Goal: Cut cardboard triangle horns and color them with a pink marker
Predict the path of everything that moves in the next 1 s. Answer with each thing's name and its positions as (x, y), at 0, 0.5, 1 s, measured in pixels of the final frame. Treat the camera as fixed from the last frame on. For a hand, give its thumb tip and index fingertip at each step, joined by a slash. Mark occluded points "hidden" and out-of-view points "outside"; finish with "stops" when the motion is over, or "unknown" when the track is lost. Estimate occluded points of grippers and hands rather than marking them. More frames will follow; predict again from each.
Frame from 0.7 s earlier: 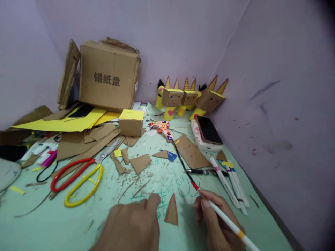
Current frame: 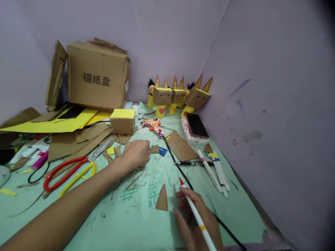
white marker with pink tip: (197, 217) (180, 211) (191, 215)
plain cardboard triangle: (154, 149) (149, 161) (163, 202)
left hand: (147, 151)/(147, 152) (141, 163)/(140, 168) (148, 198)/(149, 205)
right hand: (179, 209)/(179, 192) (169, 205)/(168, 189) (174, 209)/(174, 199)

